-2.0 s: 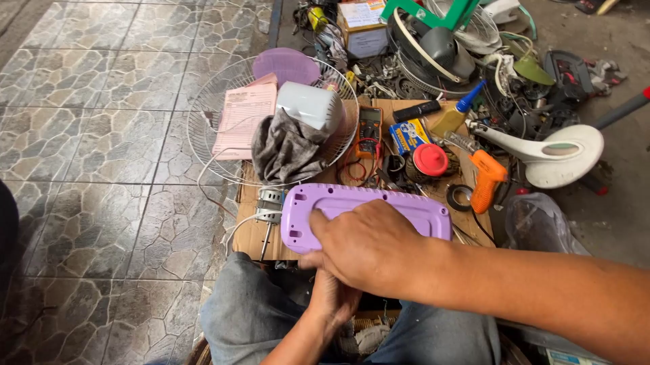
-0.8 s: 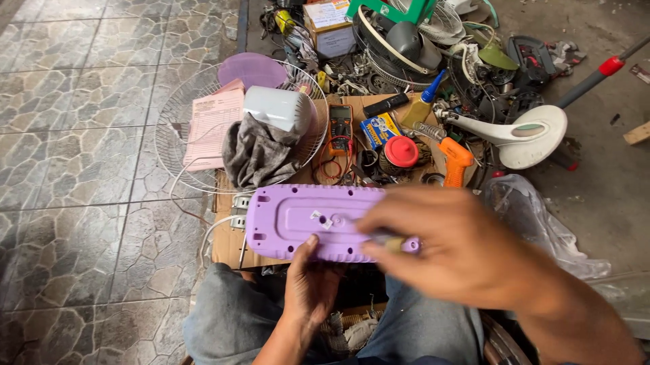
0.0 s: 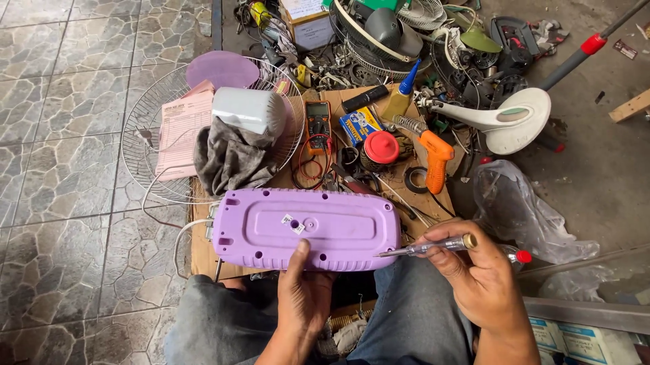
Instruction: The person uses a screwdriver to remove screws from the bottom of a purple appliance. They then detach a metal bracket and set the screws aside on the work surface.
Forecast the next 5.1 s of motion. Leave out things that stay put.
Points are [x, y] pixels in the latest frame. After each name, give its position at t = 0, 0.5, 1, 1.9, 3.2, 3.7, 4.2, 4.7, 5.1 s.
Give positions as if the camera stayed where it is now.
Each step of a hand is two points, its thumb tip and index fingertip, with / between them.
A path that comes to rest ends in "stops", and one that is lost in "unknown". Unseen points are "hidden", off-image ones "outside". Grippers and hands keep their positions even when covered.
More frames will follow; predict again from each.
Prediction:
clear screwdriver with brass cap: [432, 246] [447, 249] [432, 247] [410, 245] hidden hidden hidden [404, 236] [399, 248]
left hand: [303, 245]/[298, 226] [305, 253]/[299, 235] [305, 252]/[300, 240] [305, 251]/[300, 236] [302, 249]/[299, 235] [305, 248]/[303, 236] [302, 250]/[301, 243] stops
right hand: [436, 250]/[433, 239] [442, 253]/[441, 239] [422, 256]/[425, 240] [395, 250]/[420, 243] [387, 252]/[382, 230] [399, 253]/[400, 258] [385, 249]/[408, 225] [400, 249]/[418, 226] [393, 260]/[424, 246]

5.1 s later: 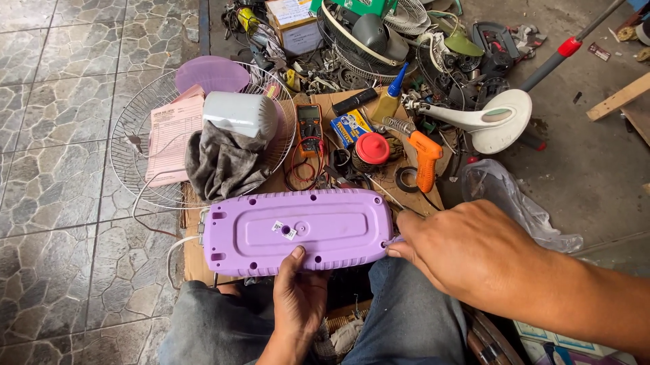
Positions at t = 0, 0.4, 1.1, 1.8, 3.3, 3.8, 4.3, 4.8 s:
clear screwdriver with brass cap: [396, 240] [390, 242] [393, 242] [397, 243] hidden [405, 241] [401, 228] [394, 232]
right hand: [391, 252]/[420, 238] [391, 251]/[414, 242] [403, 260]/[406, 259] [398, 254]/[381, 270] [413, 228]/[397, 239] [417, 240]/[386, 237] [402, 229]/[404, 210] [399, 240]/[386, 222]

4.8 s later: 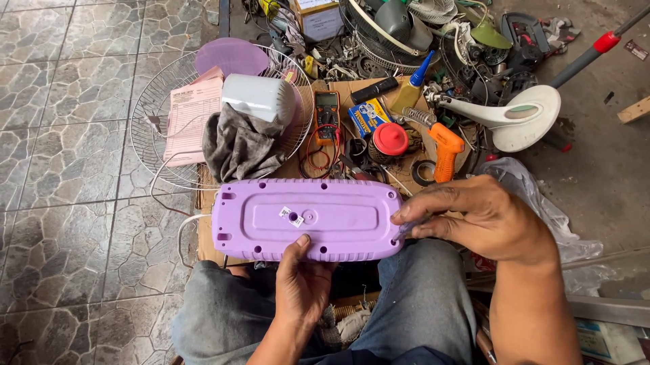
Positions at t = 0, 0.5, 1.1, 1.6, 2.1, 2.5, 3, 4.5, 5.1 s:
purple plastic appliance base: [307, 219] [307, 218] [305, 208] [304, 206] [304, 205] [303, 205] [305, 215] [312, 228] [312, 228]
clear screwdriver with brass cap: [411, 225] [423, 217] hidden hidden hidden hidden [430, 279] [429, 192] [420, 198]
left hand: [305, 238]/[302, 227] [305, 238]/[302, 235] [301, 226]/[298, 219] [299, 223]/[297, 212] [298, 221]/[296, 211] [298, 221]/[294, 207] [303, 234]/[300, 223] [313, 251]/[309, 235] [313, 251]/[309, 239]
right hand: [415, 233]/[404, 214] [418, 223]/[433, 198] [376, 258]/[367, 242] [369, 254]/[361, 245] [375, 250]/[368, 248] [370, 260]/[363, 261] [428, 279]/[406, 273] [424, 194]/[435, 175] [416, 198]/[421, 189]

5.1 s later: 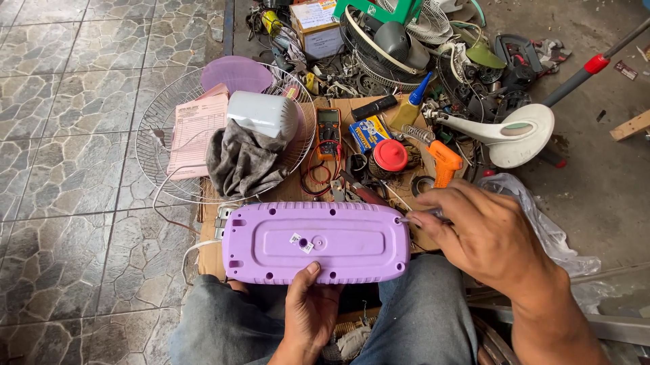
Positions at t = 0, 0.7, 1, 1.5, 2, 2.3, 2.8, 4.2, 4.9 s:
clear screwdriver with brass cap: [425, 215] [406, 217] [403, 218] [410, 220] [407, 220] [405, 221] [414, 213] [402, 210] [409, 214]
right hand: [420, 215]/[425, 206] [409, 220]/[418, 204] [406, 219]/[413, 198] [420, 229]/[413, 215] [437, 227]/[417, 243] [430, 198]/[415, 214] [421, 215]/[414, 233] [427, 199]/[409, 201] [425, 205]/[401, 215]

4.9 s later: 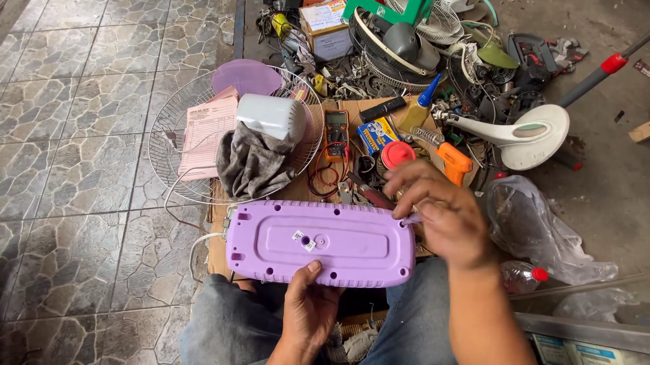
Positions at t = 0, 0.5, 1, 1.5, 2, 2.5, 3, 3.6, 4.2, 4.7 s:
right hand: [429, 209]/[404, 219] [427, 212]/[410, 223] [427, 202]/[410, 218] [423, 200]/[405, 213] [418, 197]/[400, 210] [416, 194]/[402, 209] [423, 189]/[417, 207] [429, 190]/[414, 201] [408, 195]/[400, 206] [427, 192]/[410, 210]

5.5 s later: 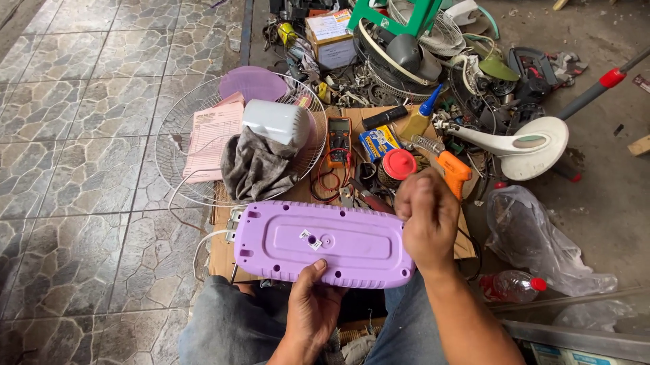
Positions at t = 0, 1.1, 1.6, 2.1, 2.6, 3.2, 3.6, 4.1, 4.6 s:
right hand: [427, 181]/[417, 209] [442, 256]/[428, 281] [448, 244]/[425, 262] [466, 234]/[439, 252] [470, 236]/[439, 252] [465, 234]/[433, 249] [430, 277]/[418, 285] [431, 257]/[414, 267] [432, 253]/[418, 268]

